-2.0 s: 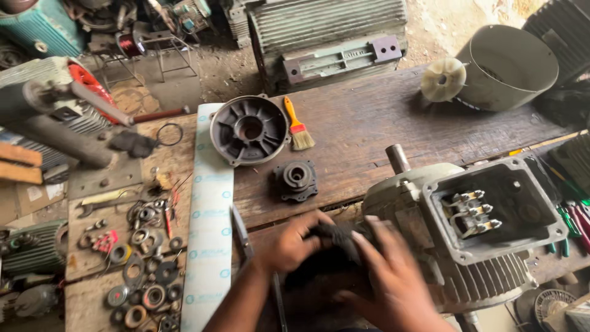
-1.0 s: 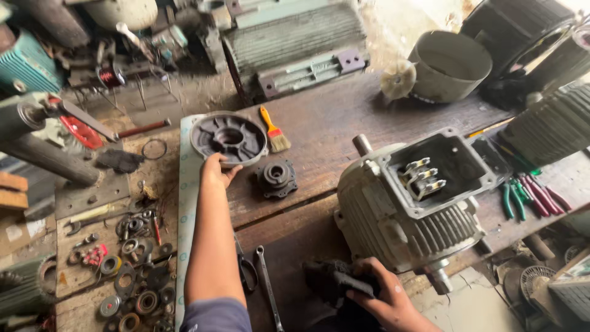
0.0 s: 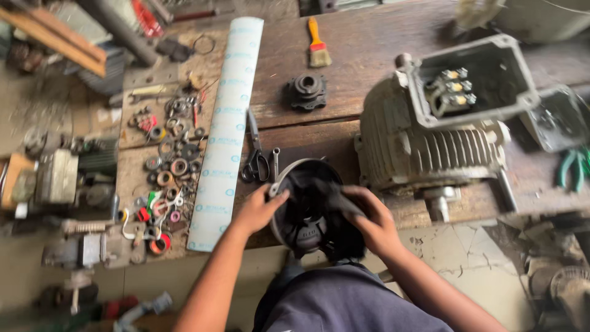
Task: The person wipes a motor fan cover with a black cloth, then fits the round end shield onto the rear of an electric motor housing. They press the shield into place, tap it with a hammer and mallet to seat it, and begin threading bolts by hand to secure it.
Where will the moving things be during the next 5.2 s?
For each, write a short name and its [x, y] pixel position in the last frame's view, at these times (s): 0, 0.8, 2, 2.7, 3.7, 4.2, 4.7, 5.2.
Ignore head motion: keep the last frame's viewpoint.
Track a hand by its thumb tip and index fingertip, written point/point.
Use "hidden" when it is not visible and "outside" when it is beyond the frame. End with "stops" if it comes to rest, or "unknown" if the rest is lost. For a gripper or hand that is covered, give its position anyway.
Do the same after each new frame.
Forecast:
black cloth: [330, 210] [328, 192] [329, 212] [339, 240] [318, 211] [308, 214] [317, 231] [320, 217]
round grey metal end shield: [308, 205] [304, 215] [316, 216] [319, 221] [320, 204] [319, 199] [309, 200] [311, 211]
left hand: [286, 194]/[280, 190] [311, 178]/[297, 175] [325, 190]/[309, 180] [343, 197]/[323, 185] [337, 172]/[320, 165] [334, 169]/[319, 160] [315, 165]/[302, 163] [326, 185]/[311, 174]
right hand: [350, 216]/[343, 190] [339, 206]/[347, 181] [317, 233]/[317, 209] [334, 237]/[346, 217] [323, 220]/[326, 202] [314, 223]/[319, 204] [316, 236]/[320, 210] [315, 234]/[321, 208]

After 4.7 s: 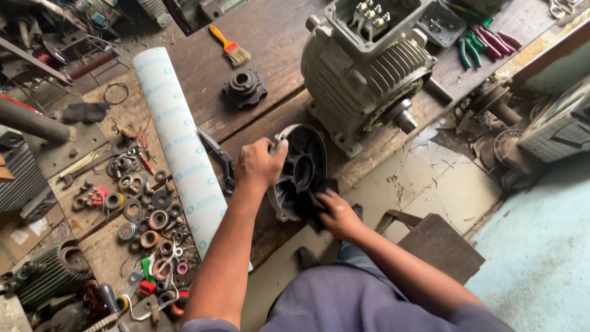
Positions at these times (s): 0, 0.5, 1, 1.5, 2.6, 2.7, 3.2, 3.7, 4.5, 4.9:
black cloth: [316, 203] [312, 189] [314, 195] [308, 204] [315, 163] [314, 168] [328, 164] [306, 215] [312, 204] [311, 200]
round grey metal end shield: [298, 172] [306, 176] [314, 179] [316, 177] [310, 180] [309, 178] [307, 178] stops
left hand: [285, 142]/[272, 150] [305, 152]/[286, 152] [316, 160]/[295, 158] [317, 160]/[297, 161] [305, 149]/[291, 156] [306, 148]/[292, 156] [299, 146]/[288, 156] [298, 147]/[287, 155] [293, 149]/[278, 158] [301, 153]/[284, 157]
right hand: [318, 208]/[309, 183] [315, 207]/[308, 181] [318, 206]/[310, 183] [320, 209]/[305, 190] [309, 207]/[303, 196] [304, 205]/[298, 192] [343, 167]/[330, 152] [312, 200]/[317, 182] [309, 213]/[303, 199] [316, 218]/[305, 203]

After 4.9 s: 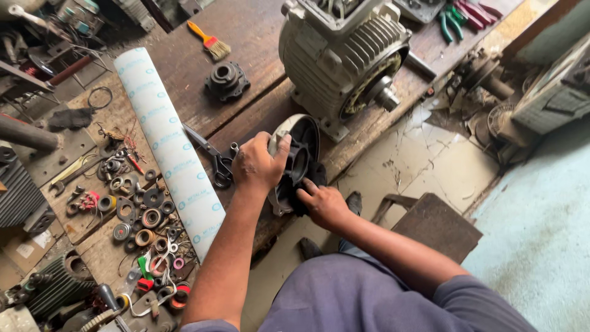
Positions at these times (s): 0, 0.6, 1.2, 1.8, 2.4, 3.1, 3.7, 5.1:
black cloth: [308, 188] [324, 220] [363, 115] [212, 108] stops
round grey metal end shield: [293, 164] [299, 166] [301, 166] [306, 170] [318, 156] [321, 154] [297, 181] [303, 157]
left hand: [287, 137]/[272, 144] [297, 143]/[279, 147] [302, 153]/[283, 156] [302, 155]/[293, 158] [291, 147]/[285, 120] [286, 157]/[294, 148] [252, 154]/[264, 160] [276, 174]/[271, 160]
right hand: [311, 204]/[300, 190] [322, 208]/[304, 187] [360, 124]/[358, 97] [303, 210]/[316, 169] [351, 159]/[344, 122] [346, 148]/[346, 113] [322, 148]/[318, 163] [340, 141]/[334, 111]

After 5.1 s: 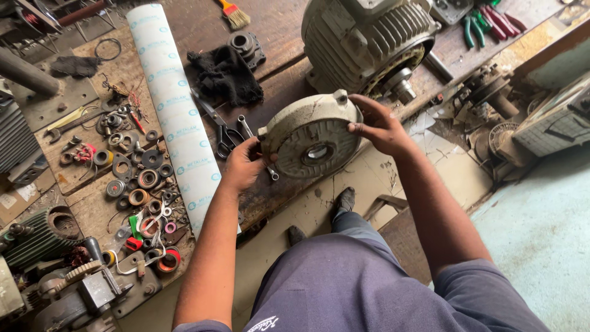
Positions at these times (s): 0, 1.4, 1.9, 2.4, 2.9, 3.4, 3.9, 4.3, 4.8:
round grey metal end shield: [312, 138] [309, 135] [314, 134] [312, 152] [308, 166] [308, 168] [312, 178] [292, 178] [287, 191]
left hand: [283, 151]/[279, 137] [292, 151]/[274, 137] [294, 155]/[270, 130] [284, 157]/[264, 139] [273, 161]/[261, 149] [272, 164]/[259, 151] [297, 177]/[286, 154] [304, 205]/[285, 200] [307, 168]/[287, 172]
right hand: [351, 128]/[349, 97] [333, 123]/[340, 94] [340, 134]/[345, 109] [347, 152]/[341, 141] [348, 171]/[342, 165] [349, 175]/[342, 166] [336, 178]/[316, 178] [318, 183]/[296, 191] [321, 180]/[317, 149]

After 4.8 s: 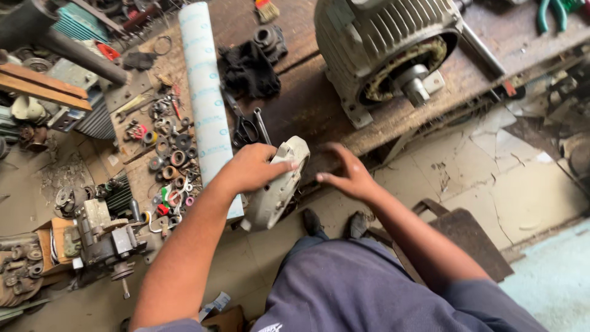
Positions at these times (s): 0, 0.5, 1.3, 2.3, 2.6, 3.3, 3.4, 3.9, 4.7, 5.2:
round grey metal end shield: [277, 184] [308, 161] [312, 149] [327, 162] [381, 174] [427, 132] [427, 131] [421, 128] [416, 127] [417, 123]
left hand: [295, 165]/[282, 166] [329, 111]/[307, 145] [302, 176]/[293, 156] [276, 168]/[303, 168] [324, 170]/[338, 162] [374, 151]/[382, 139] [376, 150]/[382, 141] [372, 140]/[380, 140] [367, 138]/[376, 143] [362, 138]/[378, 145]
right hand: [315, 177]/[319, 145] [330, 148]/[335, 118] [337, 136]/[345, 108] [372, 141]/[365, 133] [443, 160]/[430, 143] [494, 114]/[466, 91] [497, 108]/[466, 89] [489, 97]/[467, 87] [476, 95]/[454, 90] [480, 89]/[456, 85]

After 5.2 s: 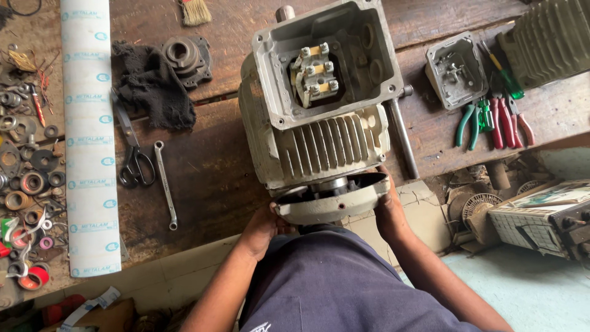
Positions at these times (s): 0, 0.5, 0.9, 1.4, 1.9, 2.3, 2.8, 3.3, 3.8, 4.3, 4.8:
round grey metal end shield: [332, 198] [332, 199] [326, 192] [328, 181] [338, 180] [344, 187] [350, 211] [345, 197] [335, 189] [348, 192] [335, 195]
metal-handled hammer: [402, 131] [402, 131] [402, 131] [402, 131] [402, 131] [402, 131] [402, 131] [402, 131] [402, 131] [399, 133] [317, 249]
left hand: [276, 203]/[293, 202] [274, 204]/[286, 196] [268, 194]/[290, 195] [273, 184]/[288, 178] [286, 177]/[309, 182] [294, 199]/[296, 186] [310, 235]/[281, 148] [305, 216]/[281, 144] [326, 218]/[380, 195] [310, 223]/[369, 198] [323, 212]/[378, 187]
right hand: [390, 197]/[377, 162] [392, 195]/[377, 164] [381, 188]/[379, 160] [341, 192]/[387, 153] [339, 189]/[400, 172] [322, 198]/[397, 189] [335, 224]/[375, 209] [324, 208]/[385, 192] [316, 201]/[388, 190] [385, 114]/[396, 109] [325, 242]/[328, 229]

